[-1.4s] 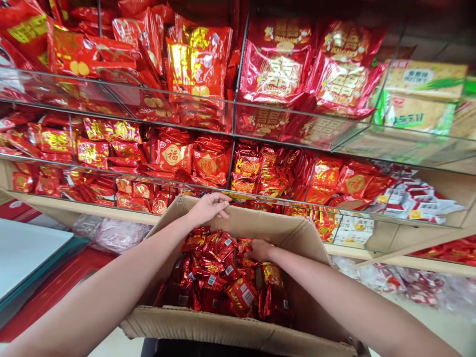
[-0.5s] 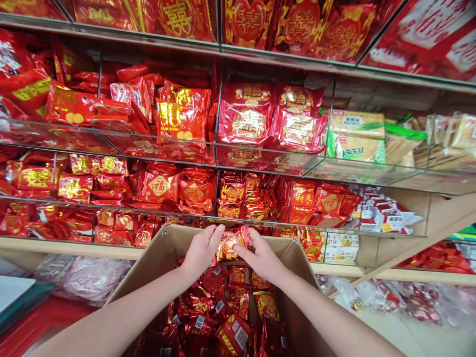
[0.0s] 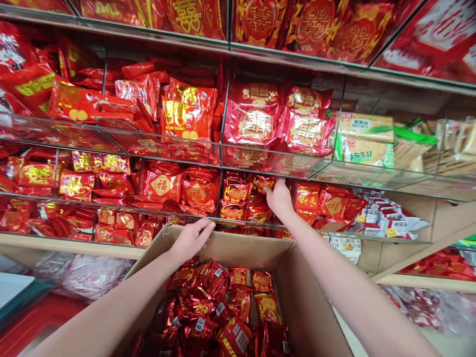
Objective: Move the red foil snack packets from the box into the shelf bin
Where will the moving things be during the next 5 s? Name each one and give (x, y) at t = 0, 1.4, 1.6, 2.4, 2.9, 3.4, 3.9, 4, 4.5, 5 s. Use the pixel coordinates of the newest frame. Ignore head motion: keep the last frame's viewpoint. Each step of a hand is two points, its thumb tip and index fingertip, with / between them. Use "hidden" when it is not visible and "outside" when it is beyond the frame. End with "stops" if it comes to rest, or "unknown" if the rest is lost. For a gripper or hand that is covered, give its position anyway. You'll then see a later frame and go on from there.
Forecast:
red and gold foil snack packet: hidden (238, 278) (236, 281) (238, 248) (235, 246) (263, 187) (256, 187) (255, 185) (261, 191) (260, 189)
left hand: (214, 226)/(210, 236) (217, 227)/(212, 239) (217, 229)/(213, 237) (232, 235)/(234, 244) (231, 233)/(227, 239) (215, 228)/(213, 227) (214, 231)/(213, 226) (214, 231)/(212, 226) (215, 234)/(215, 225) (218, 232)/(215, 228)
right hand: (266, 188)/(274, 181) (243, 265)/(247, 270) (233, 284)/(243, 284) (248, 230)/(247, 239) (238, 249)/(237, 241) (268, 190)/(272, 183) (253, 192)/(262, 178) (254, 191)/(262, 178) (262, 198)/(265, 187) (225, 282)/(221, 283)

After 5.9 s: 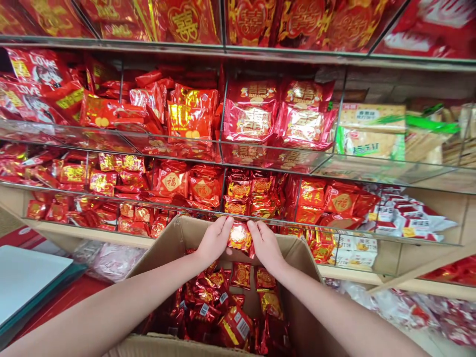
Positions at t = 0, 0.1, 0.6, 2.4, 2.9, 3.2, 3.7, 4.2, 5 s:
red and gold foil snack packet: (239, 237) (239, 235) (248, 219) hidden hidden hidden hidden hidden hidden
red and gold foil snack packet: hidden hidden hidden hidden hidden hidden hidden (228, 302) (231, 234)
left hand: (233, 222)/(234, 230) (232, 220)/(234, 229) (219, 217)/(222, 223) (219, 229)/(217, 221) (218, 230)/(218, 221) (218, 230)/(217, 221) (219, 232)/(218, 222) (219, 233)/(218, 222) (225, 228)/(236, 227)
right hand: (250, 225)/(250, 236) (251, 222)/(251, 234) (256, 224)/(260, 216) unknown

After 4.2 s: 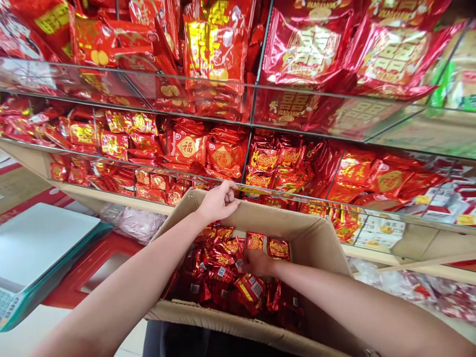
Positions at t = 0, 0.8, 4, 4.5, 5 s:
red and gold foil snack packet: (242, 265) (255, 203) hidden hidden hidden
yellow and red foil snack packet: (281, 268) (281, 268) (281, 268) (281, 262) (282, 255)
left hand: (236, 202)/(237, 191) (249, 197)/(259, 197) (236, 192)/(237, 190) (237, 192)/(238, 190) (240, 194)/(240, 192)
right hand: (240, 272)/(248, 267) (271, 208)/(272, 209) (265, 259)/(259, 242) (269, 269)/(261, 260) (263, 250)/(265, 246)

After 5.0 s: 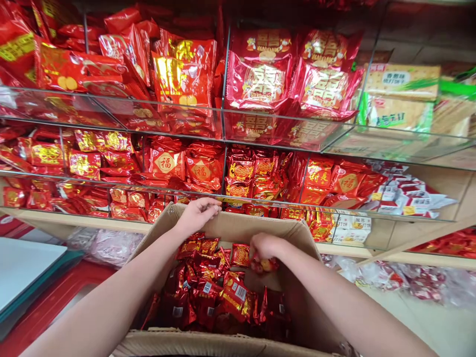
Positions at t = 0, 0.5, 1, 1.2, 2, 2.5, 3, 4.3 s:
yellow and red foil snack packet: (266, 264) (237, 239) (236, 233) (235, 235) (265, 277) stops
red and gold foil snack packet: hidden hidden hidden hidden (242, 255) (243, 255) (234, 248) hidden
left hand: (221, 207)/(222, 205) (235, 219)/(236, 225) (234, 218)/(232, 221) (234, 221)/(233, 224) (212, 281)/(217, 273) (215, 261)/(216, 258) (234, 229)/(233, 235) (224, 208)/(223, 210)
right hand: (249, 261)/(251, 257) (245, 227)/(246, 226) (241, 237)/(244, 226) (240, 238)/(243, 228) (248, 267)/(249, 265) (253, 269)/(250, 263) (233, 243)/(235, 243) (248, 142)/(254, 136)

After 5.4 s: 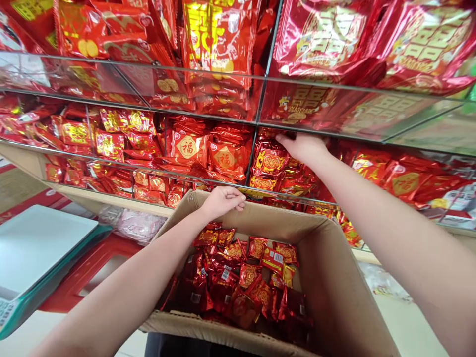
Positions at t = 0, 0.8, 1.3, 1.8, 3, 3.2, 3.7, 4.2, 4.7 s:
red and gold foil snack packet: hidden (263, 218) (269, 219) (266, 217) (266, 136) (265, 137) hidden hidden hidden
left hand: (246, 197)/(245, 201) (264, 231)/(261, 233) (255, 201)/(252, 208) (258, 199)/(255, 213) (242, 192)/(239, 202) (243, 193)/(239, 203) (223, 247)/(220, 236) (233, 235)/(229, 231) (257, 213)/(264, 214)
right hand: (276, 136)/(285, 132) (266, 220)/(254, 234) (280, 212)/(264, 220) (273, 219)/(261, 214) (271, 131)/(277, 120) (272, 133)/(281, 126) (279, 214)/(275, 212) (267, 236)/(262, 231) (272, 233)/(260, 221)

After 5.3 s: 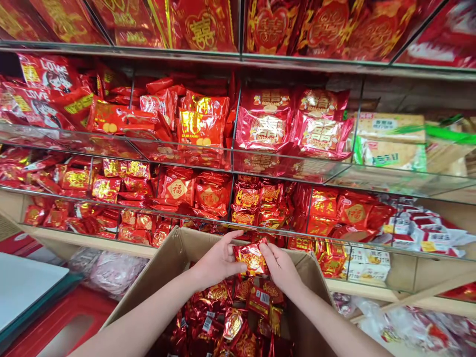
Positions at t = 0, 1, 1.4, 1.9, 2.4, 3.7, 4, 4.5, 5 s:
red and gold foil snack packet: (251, 259) (250, 253) (250, 255) (266, 185) hidden hidden hidden hidden hidden
red and gold foil snack packet: hidden hidden hidden hidden hidden (204, 274) (204, 277) (205, 278) (217, 275)
left hand: (250, 264)/(245, 232) (242, 250)/(240, 242) (241, 247)/(242, 241) (229, 239)/(229, 239) (226, 241)/(228, 239) (202, 283)/(205, 274) (202, 288)/(204, 269) (200, 290)/(206, 269) (213, 278)/(225, 259)
right hand: (263, 245)/(258, 255) (255, 258)/(251, 247) (257, 256)/(252, 248) (271, 183)/(274, 186) (251, 175)/(255, 166) (246, 289)/(249, 291) (247, 293)/(248, 293) (254, 277)/(237, 251) (255, 278)/(238, 252)

